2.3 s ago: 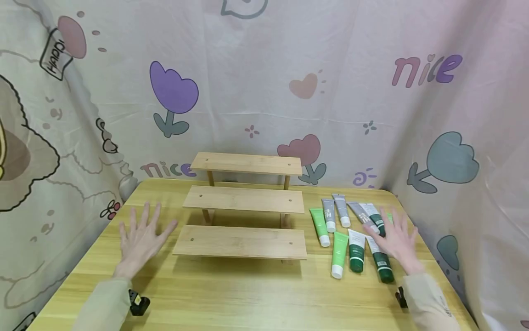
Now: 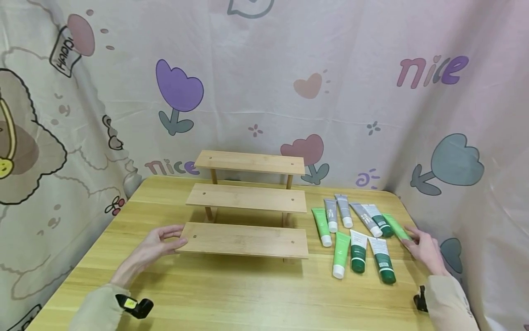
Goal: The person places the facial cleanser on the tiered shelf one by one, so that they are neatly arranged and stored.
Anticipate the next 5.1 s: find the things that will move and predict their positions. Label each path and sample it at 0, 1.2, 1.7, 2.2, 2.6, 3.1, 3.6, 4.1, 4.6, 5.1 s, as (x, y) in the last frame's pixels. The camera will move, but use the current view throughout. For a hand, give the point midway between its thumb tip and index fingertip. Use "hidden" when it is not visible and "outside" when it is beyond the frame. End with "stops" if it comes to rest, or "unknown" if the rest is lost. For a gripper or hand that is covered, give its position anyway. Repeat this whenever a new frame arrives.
light green cleanser tube: (398, 230) (387, 206) (374, 190) (356, 174) (341, 162) (321, 151) (304, 144) (287, 136) (268, 131) (250, 130)
right hand: (406, 236) (397, 215) (383, 200) (364, 184) (349, 173) (325, 162) (305, 155) (283, 147) (262, 142) (242, 141)

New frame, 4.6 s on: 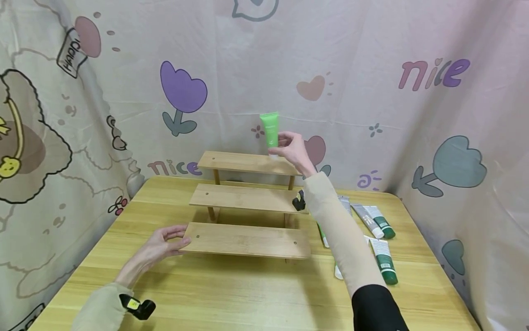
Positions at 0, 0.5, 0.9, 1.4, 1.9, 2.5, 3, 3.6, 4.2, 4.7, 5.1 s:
light green cleanser tube: (271, 132) (253, 131) (242, 134) (234, 135) (229, 138) stops
right hand: (264, 143) (245, 142) (234, 144) (225, 145) (221, 147) (221, 147) (226, 147) (273, 179) (330, 209) (367, 229) (379, 244)

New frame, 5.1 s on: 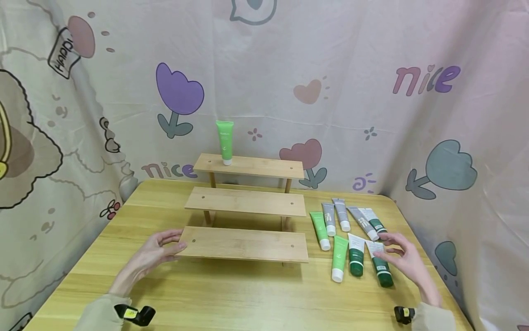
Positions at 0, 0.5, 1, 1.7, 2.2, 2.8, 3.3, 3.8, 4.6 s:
white and dark green cleanser tube: (380, 264) (380, 263) (381, 264) (387, 263) (388, 263) (388, 263) (391, 259) (393, 254) (387, 237)
right hand: (375, 246) (376, 258) (377, 259) (384, 261) (387, 263) (388, 264) (392, 261) (397, 258) (390, 241)

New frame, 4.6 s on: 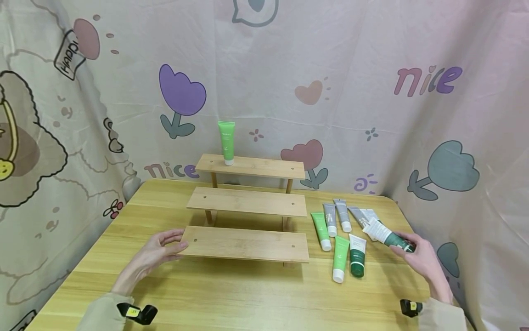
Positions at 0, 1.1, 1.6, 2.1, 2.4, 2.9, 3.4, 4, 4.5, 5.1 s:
white and dark green cleanser tube: (388, 237) (363, 208) (349, 194) (338, 182) (331, 176) (317, 167) (309, 157) (293, 148) (278, 143) (266, 143)
right hand: (391, 242) (367, 211) (352, 199) (341, 188) (333, 181) (319, 172) (308, 160) (287, 151) (271, 146) (258, 145)

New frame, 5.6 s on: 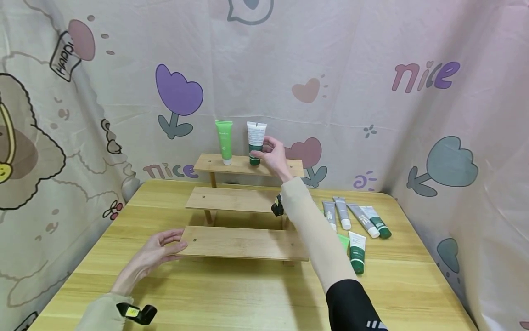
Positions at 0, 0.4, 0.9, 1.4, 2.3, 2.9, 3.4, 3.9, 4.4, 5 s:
right hand: (248, 146) (246, 147) (246, 147) (247, 148) (292, 184) (348, 234) (353, 248) (352, 248) (356, 251) (371, 253)

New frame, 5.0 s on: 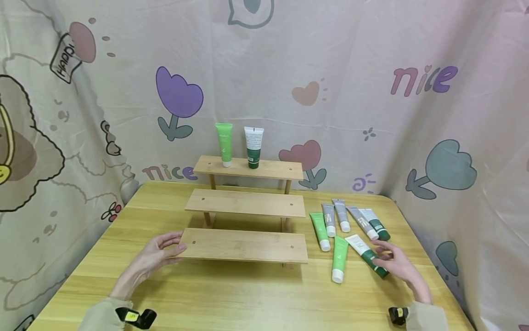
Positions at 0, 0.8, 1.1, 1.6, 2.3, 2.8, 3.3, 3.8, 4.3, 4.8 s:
white and dark green cleanser tube: (367, 256) (368, 255) (368, 255) (369, 253) (368, 242) (365, 228) (360, 217) (349, 205) (337, 193) (329, 180)
right hand: (371, 255) (374, 261) (375, 262) (376, 260) (376, 252) (372, 240) (365, 228) (352, 215) (338, 202) (330, 188)

